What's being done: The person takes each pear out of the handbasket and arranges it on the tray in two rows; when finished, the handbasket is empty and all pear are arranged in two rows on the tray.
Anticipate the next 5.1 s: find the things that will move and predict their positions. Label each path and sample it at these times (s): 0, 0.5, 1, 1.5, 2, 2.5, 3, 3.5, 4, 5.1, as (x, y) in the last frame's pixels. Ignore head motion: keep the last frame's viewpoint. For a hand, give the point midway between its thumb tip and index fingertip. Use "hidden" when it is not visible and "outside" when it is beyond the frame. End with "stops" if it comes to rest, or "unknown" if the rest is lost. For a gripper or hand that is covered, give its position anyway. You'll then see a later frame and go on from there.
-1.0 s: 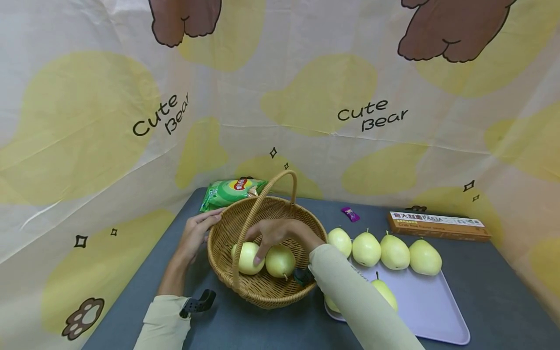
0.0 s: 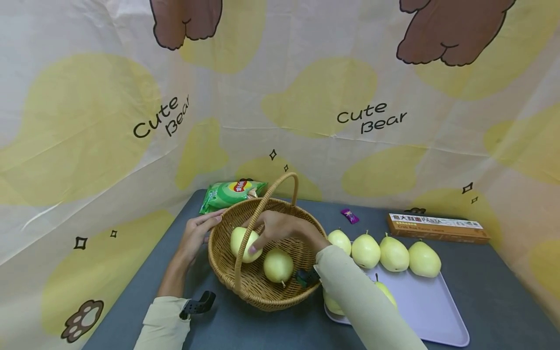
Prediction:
pale yellow pear: (246, 244) (251, 231) (265, 230) (291, 235) (317, 239) (343, 249) (364, 259) (386, 272) (406, 280) (416, 296)
right hand: (242, 244) (247, 228) (259, 221) (287, 225) (315, 230) (343, 240) (366, 251) (388, 262) (410, 271) (420, 286)

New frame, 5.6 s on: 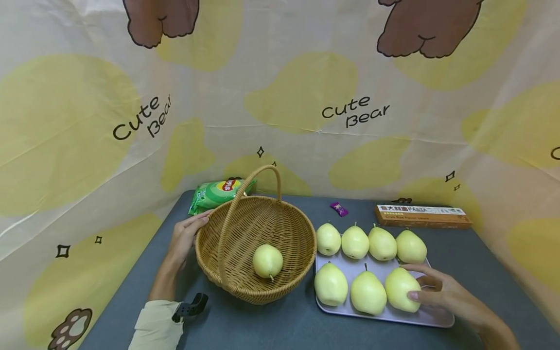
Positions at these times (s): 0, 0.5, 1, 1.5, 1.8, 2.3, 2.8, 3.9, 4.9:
right hand: (405, 278) (404, 281) (405, 284) (407, 283) (407, 282) (410, 271) (400, 261) (337, 249) (289, 235)

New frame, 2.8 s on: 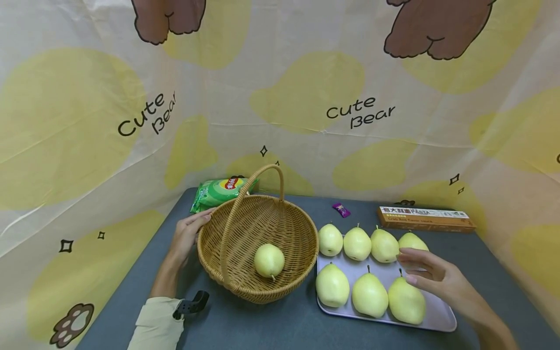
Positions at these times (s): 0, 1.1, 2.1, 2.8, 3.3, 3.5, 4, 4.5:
right hand: (402, 264) (340, 250) (291, 236) (276, 225) (268, 223) (264, 223) (259, 227) (257, 236)

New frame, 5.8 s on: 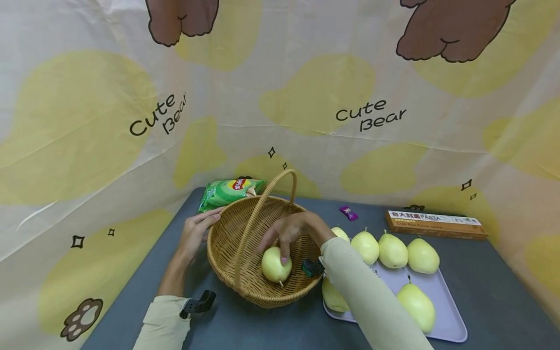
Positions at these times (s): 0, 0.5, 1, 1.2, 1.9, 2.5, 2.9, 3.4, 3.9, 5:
pale yellow pear: (277, 264) (276, 265) (277, 264) (274, 262) (268, 243) (273, 236) (288, 233) (305, 232) (330, 236) (380, 258)
right hand: (266, 260) (267, 262) (266, 263) (264, 260) (260, 242) (264, 233) (280, 229) (297, 224) (325, 229) (378, 247)

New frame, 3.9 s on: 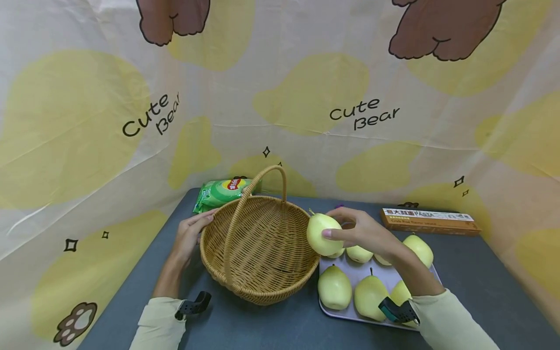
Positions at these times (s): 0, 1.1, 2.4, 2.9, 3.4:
pale yellow pear: (325, 234) (375, 256) (439, 278) (447, 296) (446, 305)
right hand: (320, 228) (372, 245) (441, 268) (449, 281) (444, 289)

